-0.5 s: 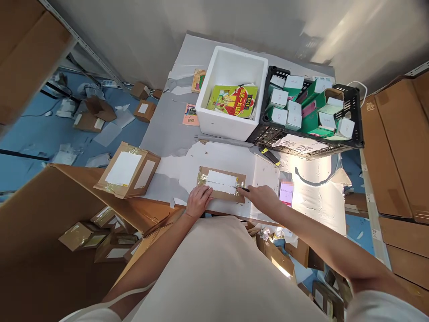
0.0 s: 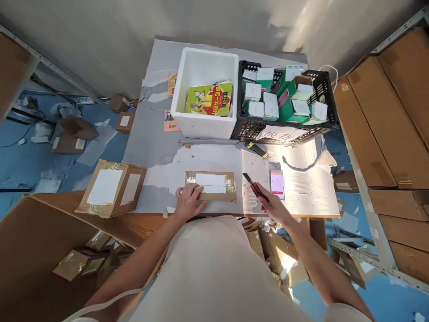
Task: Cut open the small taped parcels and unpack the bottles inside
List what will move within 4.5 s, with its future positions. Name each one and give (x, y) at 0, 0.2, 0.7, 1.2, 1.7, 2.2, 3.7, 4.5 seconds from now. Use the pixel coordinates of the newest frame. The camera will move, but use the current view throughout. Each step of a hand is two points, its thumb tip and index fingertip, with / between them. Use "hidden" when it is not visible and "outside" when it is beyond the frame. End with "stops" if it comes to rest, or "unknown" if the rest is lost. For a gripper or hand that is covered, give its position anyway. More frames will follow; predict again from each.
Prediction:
small taped cardboard parcel: (210, 186) (213, 187) (213, 185) (214, 185) (213, 186) (212, 187) (204, 178) (200, 184)
red and black utility knife: (244, 190) (248, 191) (245, 191) (245, 195) (247, 202) (245, 206) (229, 206) hidden
left hand: (206, 200)/(203, 187) (213, 201)/(206, 172) (213, 200)/(207, 170) (213, 200)/(207, 170) (213, 200)/(208, 170) (213, 201)/(209, 172) (193, 182)/(190, 174) (183, 186)/(176, 174)

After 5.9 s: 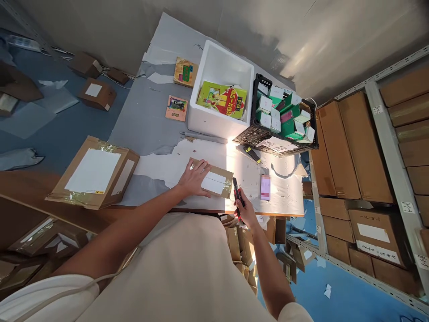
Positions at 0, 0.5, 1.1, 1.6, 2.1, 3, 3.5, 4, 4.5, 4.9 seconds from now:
small taped cardboard parcel: (211, 180) (209, 178) (210, 178) (209, 178) (210, 177) (208, 179) (211, 176) (210, 177) (210, 176) (213, 170)
left hand: (211, 196)/(213, 168) (212, 194)/(213, 165) (213, 193)/(212, 165) (213, 192)/(211, 165) (214, 191)/(211, 165) (205, 205)/(208, 188) (207, 206)/(210, 186) (209, 206)/(210, 186) (210, 209)/(210, 188) (203, 196)/(204, 170)
right hand: (235, 199)/(240, 187) (237, 200)/(238, 186) (237, 205)/(237, 190) (236, 209)/(236, 193) (241, 214)/(244, 199) (220, 179)/(216, 168) (222, 163)/(217, 162) (197, 168)/(192, 165) (200, 157)/(196, 154) (224, 168)/(217, 160)

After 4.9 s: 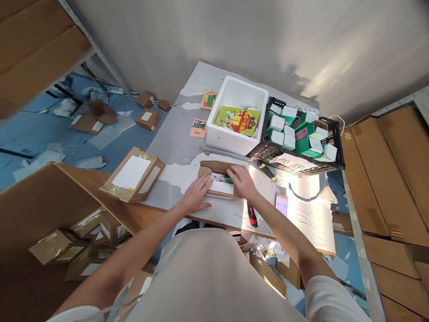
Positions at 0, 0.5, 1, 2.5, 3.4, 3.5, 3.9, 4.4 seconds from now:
green and white product box: (224, 179) (224, 179) (224, 179) (220, 183) (215, 185) (216, 183) (214, 178) (207, 177)
left hand: (210, 205)/(213, 181) (205, 193)/(211, 170) (202, 184)/(211, 172) (205, 202)/(202, 171) stops
right hand: (231, 180)/(225, 173) (232, 195)/(229, 195) (234, 193)/(230, 191) (207, 188)/(202, 183) (231, 185)/(229, 181) (233, 188)/(229, 178) (221, 188)/(224, 177) (208, 187)/(206, 174)

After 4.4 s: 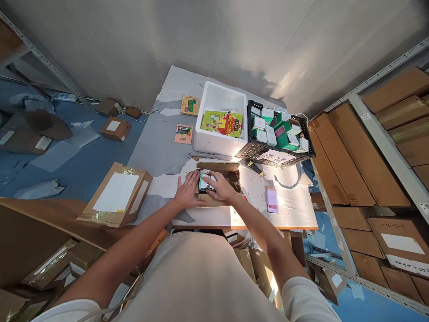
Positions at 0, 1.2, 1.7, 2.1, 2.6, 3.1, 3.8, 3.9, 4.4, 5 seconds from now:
small taped cardboard parcel: (219, 183) (216, 165) stops
green and white product box: (206, 182) (220, 206) (221, 204) (219, 206) (217, 202) (223, 203) (228, 203) stops
light blue bottle: hidden hidden (222, 205) (225, 202) (232, 199) (237, 182) (241, 173) (240, 173) (240, 176) (241, 177)
left hand: (206, 202)/(201, 174) (221, 215)/(225, 196) (220, 218)/(215, 202) (222, 216)/(217, 204) (221, 212)/(218, 194) (228, 208)/(217, 182) (225, 198)/(214, 177) (224, 198)/(215, 177) (224, 198)/(219, 183) (214, 192)/(225, 190)
right hand: (207, 192)/(203, 179) (225, 220)/(226, 205) (232, 212)/(231, 203) (227, 208)/(218, 206) (242, 204)/(241, 195) (258, 178)/(264, 166) (266, 162)/(267, 155) (266, 166)/(266, 156) (259, 167)/(264, 157) (263, 168)/(263, 153)

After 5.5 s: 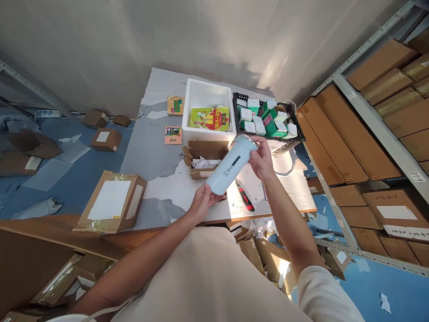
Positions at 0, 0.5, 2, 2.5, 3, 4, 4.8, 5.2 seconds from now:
small taped cardboard parcel: (206, 159) (206, 159) (206, 159) (206, 159) (206, 159) (210, 159) (214, 155) (211, 163)
green and white product box: (220, 195) (220, 195) (216, 196) (217, 196) (213, 192) (315, 123) (300, 130) (300, 130)
light blue bottle: (231, 165) (233, 165) (217, 196) hidden hidden hidden hidden hidden
left hand: (207, 183)/(219, 184) (215, 184)/(213, 173) (216, 205)/(212, 187) (216, 207)/(217, 195) (210, 201)/(206, 179) (205, 172)/(206, 171) (204, 174)/(196, 162) (200, 180)/(194, 168)
right hand: (254, 153)/(251, 140) (255, 154)/(255, 145) (217, 207)/(217, 198) (220, 206)/(219, 196) (210, 204)/(206, 187) (321, 119)/(334, 112) (303, 141)/(313, 134) (225, 179)/(226, 167)

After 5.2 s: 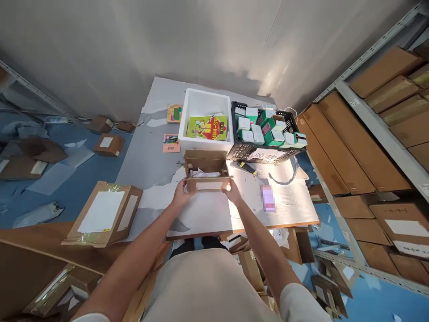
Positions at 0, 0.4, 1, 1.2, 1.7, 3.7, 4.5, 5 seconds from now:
small taped cardboard parcel: (207, 174) (209, 201) (263, 241) (309, 296) outside hidden hidden hidden
taped cardboard parcel with white labels: (105, 214) (105, 214) (105, 214) (105, 214) hidden (154, 207) (210, 210) (210, 206)
left hand: (196, 191)/(190, 179) (191, 214)/(188, 201) (236, 249)/(235, 224) (285, 276)/(282, 249) (293, 290)/(288, 270) unknown
right hand: (222, 191)/(223, 178) (224, 218)/(226, 206) unknown

